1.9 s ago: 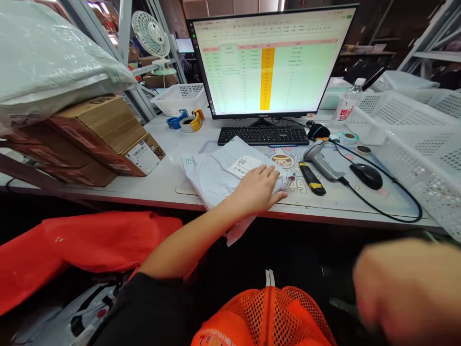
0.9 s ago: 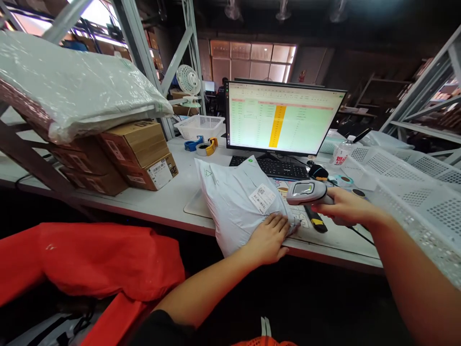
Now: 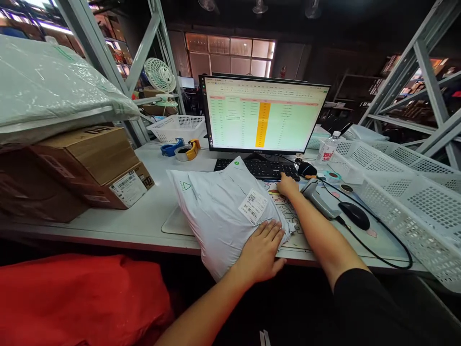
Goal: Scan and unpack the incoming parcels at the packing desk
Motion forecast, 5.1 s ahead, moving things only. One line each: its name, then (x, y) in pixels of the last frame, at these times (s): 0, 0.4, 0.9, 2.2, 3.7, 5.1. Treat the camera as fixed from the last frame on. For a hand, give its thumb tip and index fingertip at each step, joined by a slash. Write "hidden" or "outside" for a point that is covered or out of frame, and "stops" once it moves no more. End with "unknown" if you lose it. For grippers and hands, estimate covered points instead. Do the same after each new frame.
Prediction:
grey plastic mailer bag: (227, 213) (227, 213) (228, 212) hidden (211, 215) (213, 223)
yellow and black utility knife: (307, 218) (305, 215) (303, 212) (302, 215) (312, 221) (239, 220)
left hand: (287, 261)/(285, 231) (288, 262)/(285, 231) (267, 252)/(276, 225) unknown
right hand: (280, 183)/(280, 178) (277, 179)/(276, 174) (301, 213)/(302, 205) (299, 215)/(294, 204) (226, 197)/(229, 187) (254, 218)/(247, 214)

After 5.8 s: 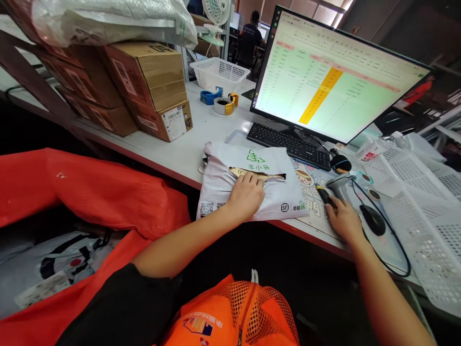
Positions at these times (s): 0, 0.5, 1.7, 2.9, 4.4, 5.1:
grey plastic mailer bag: (249, 181) (249, 181) (245, 185) (245, 186) (263, 203) (271, 238)
yellow and white packet: (245, 173) (245, 173) (245, 173) (245, 173) (245, 173) (270, 215)
left hand: (263, 193)/(261, 185) (253, 187)/(253, 185) (255, 203)/(253, 204) (259, 192)/(246, 192) (250, 246)/(245, 251) (271, 221)/(275, 203)
right hand: (329, 203)/(330, 197) (273, 168)/(266, 160) (251, 193)/(250, 173) (254, 165)/(251, 157) (290, 151)/(290, 140) (289, 166)/(282, 172)

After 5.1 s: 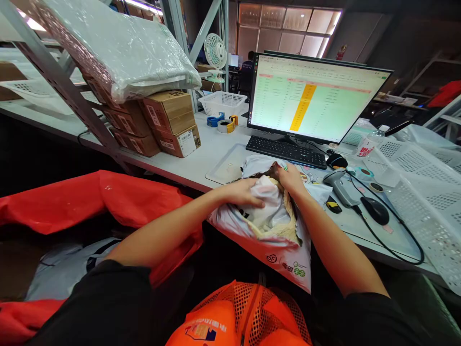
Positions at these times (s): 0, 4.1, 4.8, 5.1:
grey barcode scanner: (340, 187) (344, 179) (262, 191) (250, 188)
yellow and white packet: (267, 209) (260, 188) stops
left hand: (262, 207)/(266, 195) (264, 223)/(269, 212) (269, 170)/(269, 166) (234, 146)/(234, 146)
right hand: (277, 164)/(273, 170) (347, 185)/(362, 187) (269, 208)/(275, 205) (256, 202)/(263, 201)

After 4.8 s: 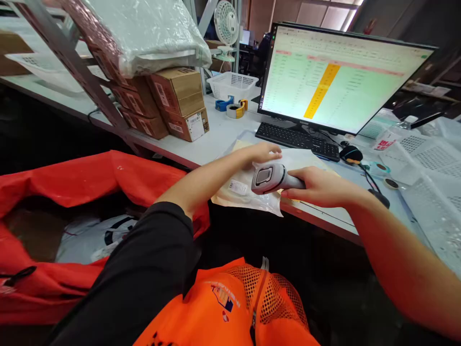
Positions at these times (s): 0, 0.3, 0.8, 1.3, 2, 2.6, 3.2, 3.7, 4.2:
grey barcode scanner: (274, 178) (261, 174) (359, 174) (364, 188) stops
yellow and white packet: (252, 183) (252, 183) (252, 183) (252, 183) (272, 169) (327, 211) hidden hidden hidden
left hand: (279, 158)/(279, 154) (245, 131)/(244, 130) (270, 201)/(282, 172) (266, 191)/(279, 178) (259, 187)/(275, 180) (269, 199)/(259, 200) unknown
right hand: (280, 195)/(286, 193) (266, 189)/(273, 188) (355, 181)/(361, 179) (326, 154)/(327, 150) (304, 155)/(307, 148) (284, 208)/(287, 184) unknown

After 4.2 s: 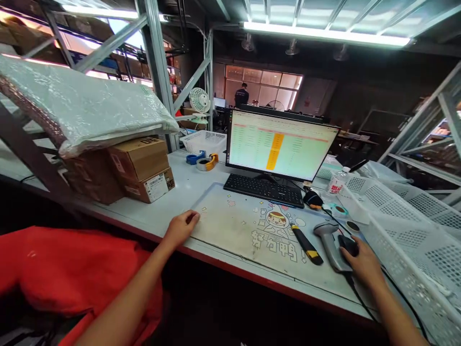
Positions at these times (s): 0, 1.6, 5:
black computer mouse: (349, 246) (358, 256) (358, 253)
left hand: (201, 217)/(200, 220) (199, 214)/(196, 223) (225, 221)/(225, 217)
right hand: (344, 247)/(352, 238) (355, 257)/(359, 248) (355, 252)/(358, 241)

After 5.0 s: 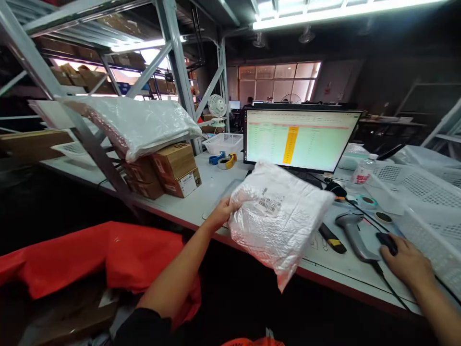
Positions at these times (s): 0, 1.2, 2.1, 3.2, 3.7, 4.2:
grey barcode scanner: (354, 235) (328, 206) (326, 187) (335, 219) stops
yellow and black utility knife: (331, 238) (331, 238) (331, 238) (323, 229) (288, 221) (322, 222)
black computer mouse: (388, 243) hidden (395, 249) stops
shiny white padded mailer: (277, 219) (264, 222) (261, 223) hidden (260, 226) (251, 224)
left hand: (244, 206)/(245, 204) (294, 259)/(292, 239) (266, 264)/(277, 234) unknown
right hand: (384, 242)/(389, 231) (327, 216)/(332, 220) (320, 195)/(324, 192) (321, 234)/(323, 223) (283, 225)/(278, 215) (319, 224)/(319, 216)

